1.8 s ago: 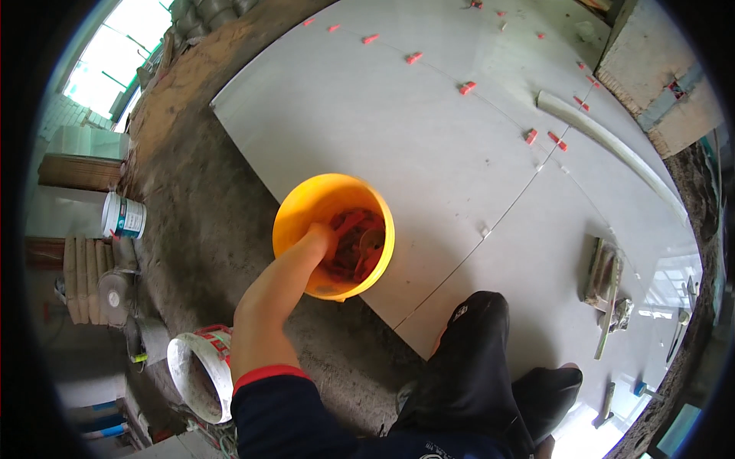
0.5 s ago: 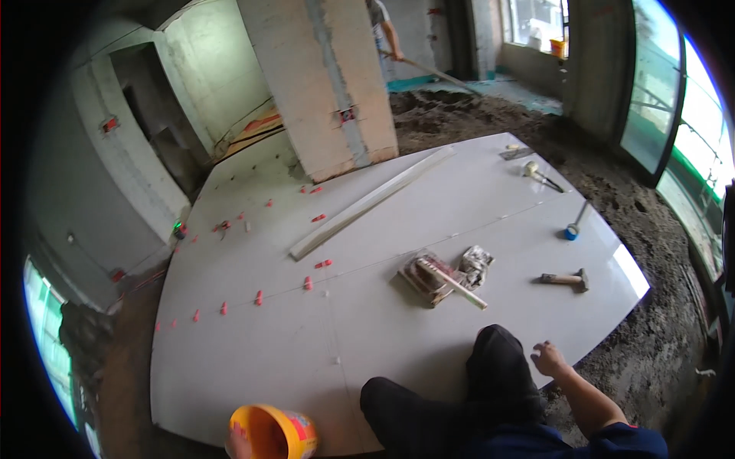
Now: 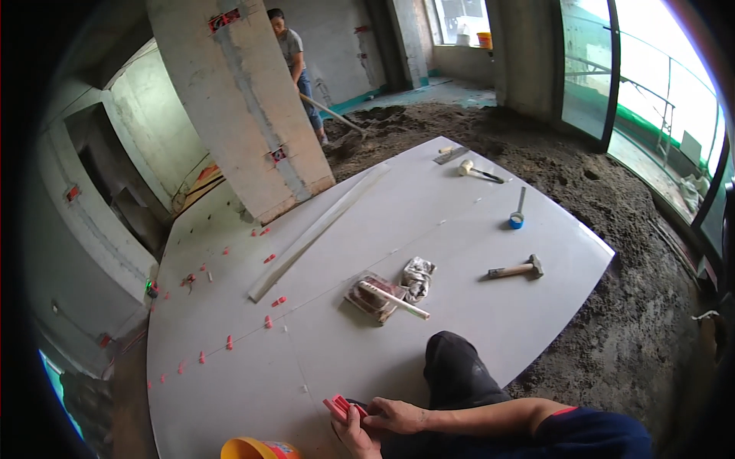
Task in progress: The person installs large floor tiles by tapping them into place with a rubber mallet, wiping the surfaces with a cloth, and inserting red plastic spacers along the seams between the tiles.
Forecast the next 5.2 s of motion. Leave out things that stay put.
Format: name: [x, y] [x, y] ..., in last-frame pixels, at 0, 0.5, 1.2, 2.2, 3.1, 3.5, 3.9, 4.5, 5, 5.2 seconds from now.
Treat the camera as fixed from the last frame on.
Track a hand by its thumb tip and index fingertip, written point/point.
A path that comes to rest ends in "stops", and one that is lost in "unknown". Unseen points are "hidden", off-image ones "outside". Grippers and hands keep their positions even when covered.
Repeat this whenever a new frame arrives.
red plastic wedge spacer: hidden [396, 395] [335, 380] [311, 388] stops
red plastic wedge spacer: hidden hidden [285, 418] [285, 418] [290, 423] [328, 402] [355, 450] stops
red plastic wedge spacer: [339, 409] [324, 419] [285, 435] stops
left hand: [355, 407]/[334, 397] [338, 418]/[328, 417] [324, 412]/[307, 405] [323, 409]/[309, 406] [324, 409]/[311, 406] [318, 411]/[310, 406] outside/[340, 458] outside/[343, 453] [345, 454]/[345, 453] [345, 455]/[344, 454]
right hand: [365, 422]/[367, 414] [405, 401]/[405, 402] [342, 381]/[341, 375] [309, 393]/[321, 382] [277, 414]/[281, 406] [329, 398]/[334, 394] [364, 448]/[360, 442] [366, 453]/[367, 446] stops

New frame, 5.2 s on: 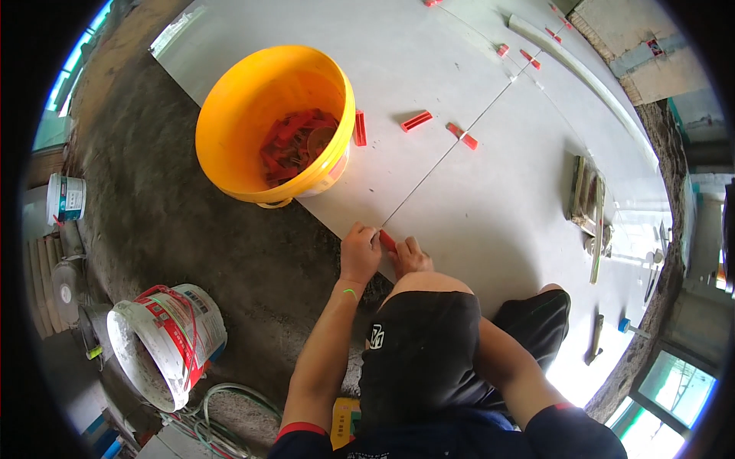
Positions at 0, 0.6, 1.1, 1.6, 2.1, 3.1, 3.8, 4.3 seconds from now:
red plastic wedge spacer: [387, 242] [388, 240] [381, 236] [382, 235] [377, 231] [385, 235] stops
red plastic wedge spacer: [416, 120] [416, 120] [416, 120] [416, 120] [416, 120] [416, 121] [544, 139] [525, 88]
left hand: [379, 234]/[379, 231] [375, 238]/[379, 230] [383, 259]/[377, 228] [399, 255]/[380, 227] [390, 251]/[381, 230] [402, 148]/[396, 133] [530, 138]/[522, 127] [478, 115]/[474, 88]
right hand: [391, 255]/[398, 251] [387, 245]/[398, 242] [385, 250]/[387, 231] [396, 254]/[379, 223] [392, 250]/[380, 234] [587, 297]/[587, 292] [544, 152]/[542, 152] [529, 100]/[530, 99]

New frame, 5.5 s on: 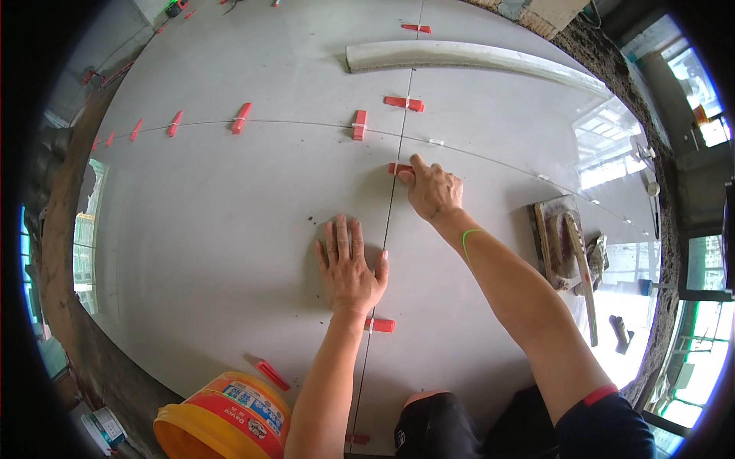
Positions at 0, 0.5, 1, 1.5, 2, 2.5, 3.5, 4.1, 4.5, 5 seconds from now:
red plastic wedge spacer: [402, 170] [386, 164] [420, 165] [470, 164] stops
red plastic wedge spacer: [272, 375] [272, 375] [272, 375] [351, 322] [468, 230] [464, 199] [459, 150] stops
left hand: [382, 253]/[353, 223] [381, 253]/[353, 223] [367, 250]/[345, 224] [277, 348]/[249, 326] [434, 239]/[432, 230] [431, 238]/[433, 211] [428, 164]/[431, 152] [423, 170]/[423, 148] [421, 165]/[421, 142] [423, 141]/[430, 140]
right hand: [404, 174]/[418, 172] [392, 162]/[413, 166] [412, 179]/[421, 172] [482, 225]/[489, 197] [459, 241]/[457, 220] [437, 229]/[440, 202] [426, 176]/[432, 164] [429, 177]/[432, 171] stops

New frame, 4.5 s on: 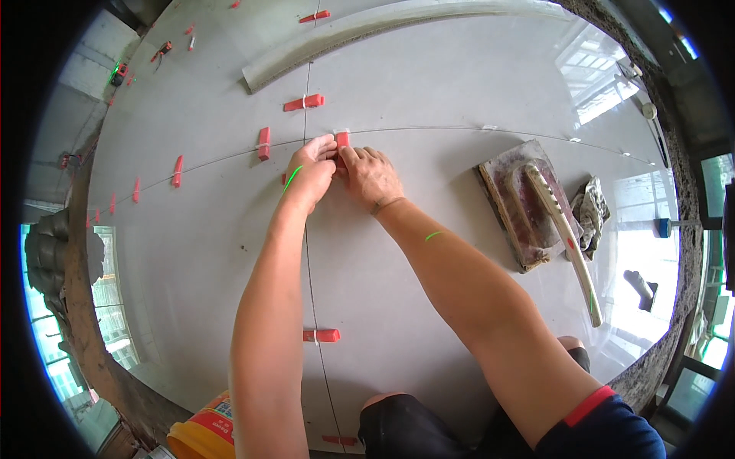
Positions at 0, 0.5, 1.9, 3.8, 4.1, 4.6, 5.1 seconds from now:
left hand: [331, 162]/[332, 136] [332, 135]/[341, 130] [331, 133]/[336, 132] [327, 180]/[342, 126] [343, 186]/[343, 126] [321, 155]/[338, 126] [331, 137]/[341, 131]
right hand: [345, 169]/[348, 163] [341, 171]/[343, 164] [340, 176]/[328, 171] [345, 175]/[349, 129] [345, 173]/[351, 133] [339, 171]/[352, 124] [338, 170]/[346, 161]

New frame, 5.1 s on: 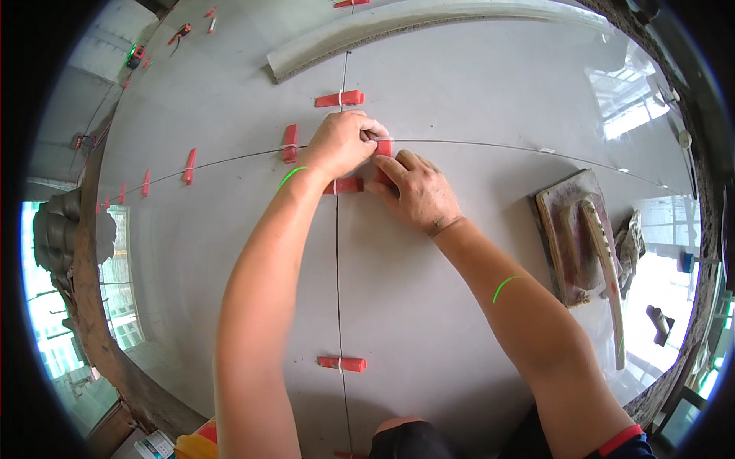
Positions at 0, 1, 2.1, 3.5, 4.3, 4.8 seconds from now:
red plastic wedge spacer: [384, 154] [387, 153] [385, 133] stops
rubber tile beater with white handle: [578, 238] [578, 238] [578, 238] [555, 266] [555, 314] [556, 306]
left hand: [370, 142]/[382, 136] [375, 184]/[384, 136] [386, 181]/[356, 140] [239, 425]/[236, 417] [247, 409]/[245, 400] [244, 414]/[239, 411]
right hand: [378, 183]/[387, 173] [381, 174]/[393, 135] [395, 163]/[409, 128] [550, 310]/[550, 309] [542, 361]/[546, 355] [542, 358]/[547, 352]

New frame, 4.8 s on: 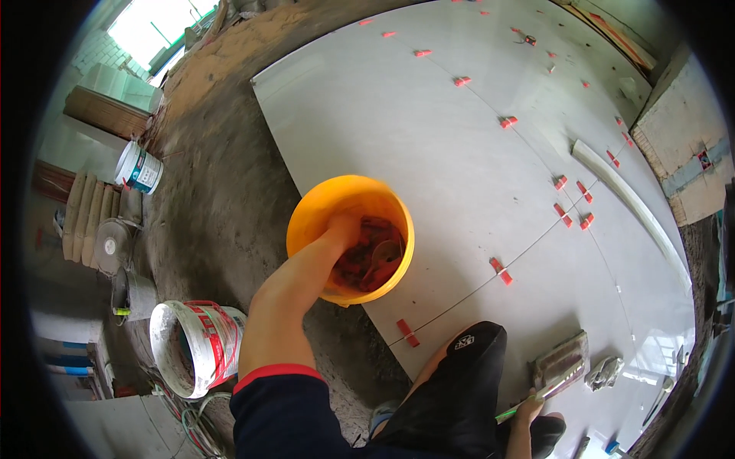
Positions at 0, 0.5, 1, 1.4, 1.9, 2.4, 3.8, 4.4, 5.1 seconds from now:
red plastic wedge spacer: hidden hidden [570, 360] [608, 325] [610, 295] [614, 290] [619, 287] stops
red plastic wedge spacer: hidden [339, 221] [574, 348] [577, 314] [580, 315] [580, 315] [592, 312] [626, 346] [631, 336]
rubber tile beater with white handle: [560, 366] [558, 364] [545, 367] stops
dirty white cloth: [604, 373] [604, 373] [604, 373] [604, 373] [604, 373] [604, 373] [594, 394] [587, 408] [587, 408]
left hand: [369, 235]/[358, 229] [349, 236]/[344, 242] [564, 360]/[564, 359] [568, 326]/[566, 315] [605, 285]/[613, 279] [604, 288]/[616, 286] [587, 315]/[588, 310] [614, 348]/[624, 331] [618, 334]/[632, 323]
right hand: [533, 388]/[534, 390] [528, 385]/[531, 386] [562, 378]/[573, 365] [600, 333]/[602, 328] [599, 304]/[604, 299] [604, 295]/[617, 289] [597, 374]/[596, 376] [620, 353]/[624, 349] [620, 341]/[626, 338]

